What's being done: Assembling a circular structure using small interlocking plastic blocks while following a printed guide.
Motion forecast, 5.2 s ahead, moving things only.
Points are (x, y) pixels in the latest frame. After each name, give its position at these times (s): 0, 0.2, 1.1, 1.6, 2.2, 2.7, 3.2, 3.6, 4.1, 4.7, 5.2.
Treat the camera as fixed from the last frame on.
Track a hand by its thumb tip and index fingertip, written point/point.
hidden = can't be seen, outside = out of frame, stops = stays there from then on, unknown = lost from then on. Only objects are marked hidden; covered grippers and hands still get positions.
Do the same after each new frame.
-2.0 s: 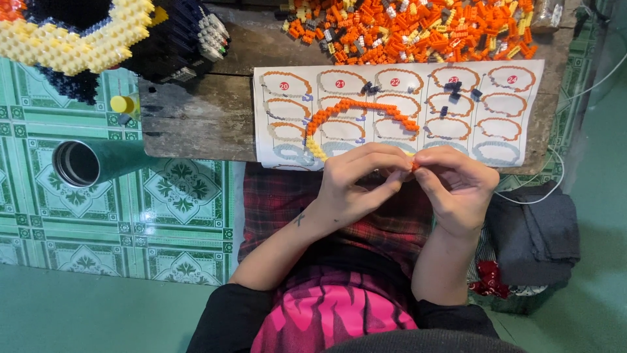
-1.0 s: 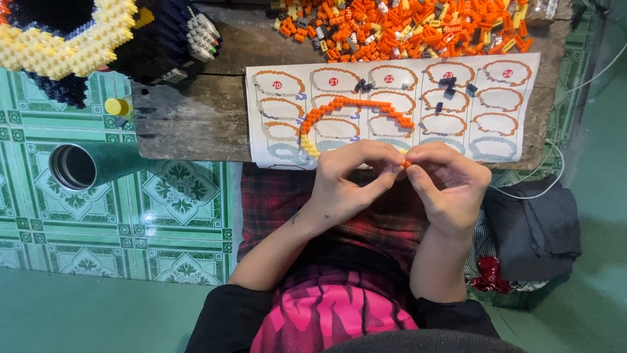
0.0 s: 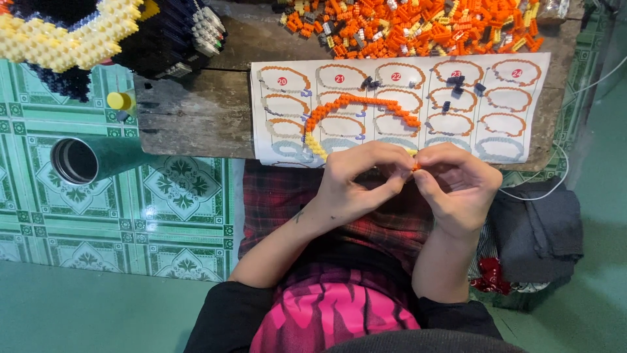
orange, yellow and black block ring: (361, 136) (361, 136) (362, 134) (378, 153) (382, 159) (382, 160) (381, 162) (381, 162) (383, 163) (389, 158) (351, 147)
small orange block: (415, 166) (416, 165) (449, 145) (417, 122) (396, 113) (396, 112) (396, 112) (394, 113) (394, 114) hidden hidden
left hand: (408, 170)/(414, 168) (410, 171)/(413, 168) (385, 145)/(406, 118) (383, 147)/(386, 119) (388, 153)/(385, 125) (388, 152)/(386, 125) (387, 153)/(386, 124) (387, 153)/(386, 124) (386, 152)/(388, 125) (353, 195)/(334, 178) (300, 149)/(303, 141)
right hand: (413, 169)/(424, 160) (414, 166)/(425, 161) (438, 137)/(452, 135) (419, 121)/(423, 114) (400, 116)/(401, 114) (398, 115)/(400, 115) (398, 115)/(400, 116) (399, 116)/(399, 115) (402, 115)/(401, 119) (414, 113)/(411, 105) (401, 123)/(396, 117)

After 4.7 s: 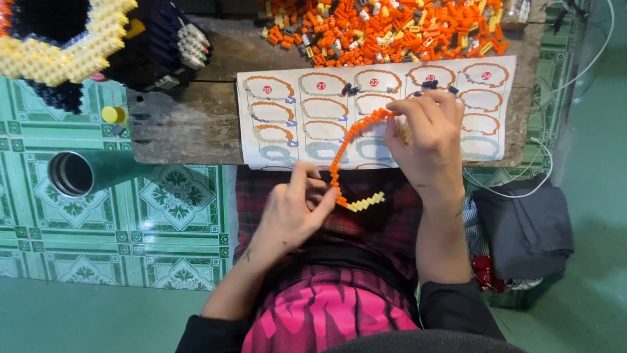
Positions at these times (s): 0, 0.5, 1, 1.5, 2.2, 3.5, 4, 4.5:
orange, yellow and black block ring: (370, 159) (334, 150) (336, 153) (328, 151) (268, 128) (278, 120) stops
left hand: (338, 196)/(320, 181) (286, 153)/(288, 145) (301, 167)/(296, 144) (292, 160)/(286, 138) (217, 126)/(212, 114) (230, 109)/(227, 104) (273, 138)/(276, 126) (342, 147)/(328, 113)
right hand: (393, 117)/(388, 109) (381, 126)/(375, 120) (384, 131)/(381, 123) (374, 143)/(372, 134) (332, 60)/(332, 59) (363, 116)/(362, 119) (373, 104)/(368, 106) (336, 115)/(336, 119)

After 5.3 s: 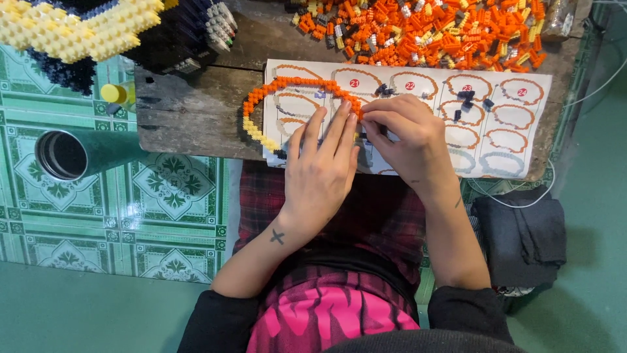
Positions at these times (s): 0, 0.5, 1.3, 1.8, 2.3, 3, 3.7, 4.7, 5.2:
left hand: (354, 145)/(354, 116) (346, 142)/(356, 116) (231, 129)/(239, 93) (261, 151)/(248, 102) (263, 149)/(250, 102) (265, 148)/(249, 102) (238, 117)/(236, 98) (296, 108)/(307, 96) (287, 25)/outside
right hand: (363, 117)/(364, 118) (365, 122)/(366, 118) (389, 141)/(391, 119) (380, 140)/(375, 126) (378, 140)/(376, 128) (383, 144)/(377, 130) (385, 99)/(379, 87) (424, 91)/(418, 87) (424, 98)/(428, 90)

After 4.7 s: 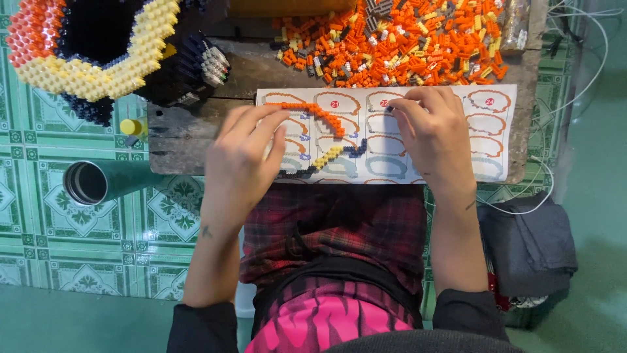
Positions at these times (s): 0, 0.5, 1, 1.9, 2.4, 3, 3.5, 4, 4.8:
left hand: (282, 129)/(290, 118) (275, 61)/(280, 35) (277, 56)/(282, 45) (326, 87)/(333, 80) (389, 108)/(398, 111) (398, 93)/(407, 92) (385, 89)/(381, 85) (413, 208)/(407, 209) (384, 195)/(395, 192)
right hand: (398, 108)/(392, 104) (398, 113)/(399, 106) (399, 116)/(400, 108) (432, 126)/(441, 105) (437, 128)/(454, 105) (456, 69)/(467, 58) (466, 77)/(471, 69) (493, 67)/(496, 63) (471, 56)/(478, 54)

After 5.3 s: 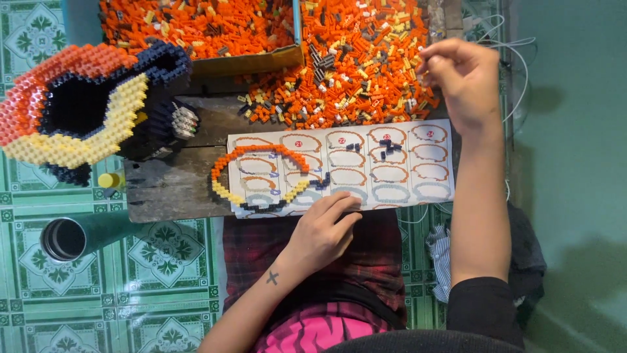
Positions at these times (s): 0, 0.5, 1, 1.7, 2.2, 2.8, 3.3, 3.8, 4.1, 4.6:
gray block cluster: (320, 62) (320, 62) (320, 62) (320, 62) (320, 62) (320, 62) (337, 47) (354, 19) stops
left hand: (349, 220)/(358, 216) (350, 218)/(356, 216) (353, 212)/(356, 206) (349, 203)/(359, 200) (344, 205)/(354, 202) (338, 196)/(344, 191) (335, 199)/(340, 194) (303, 170)/(306, 153) (295, 146)/(312, 122) (285, 138)/(303, 102)
right hand: (431, 61)/(420, 57) (426, 16)/(420, 31) (410, 18)/(413, 23) (367, 100)/(329, 116) (357, 132)/(342, 126) (361, 70)/(341, 65) (366, 53)/(354, 41) (359, 64)/(348, 47) (336, 80)/(337, 62) (362, 103)/(359, 86)

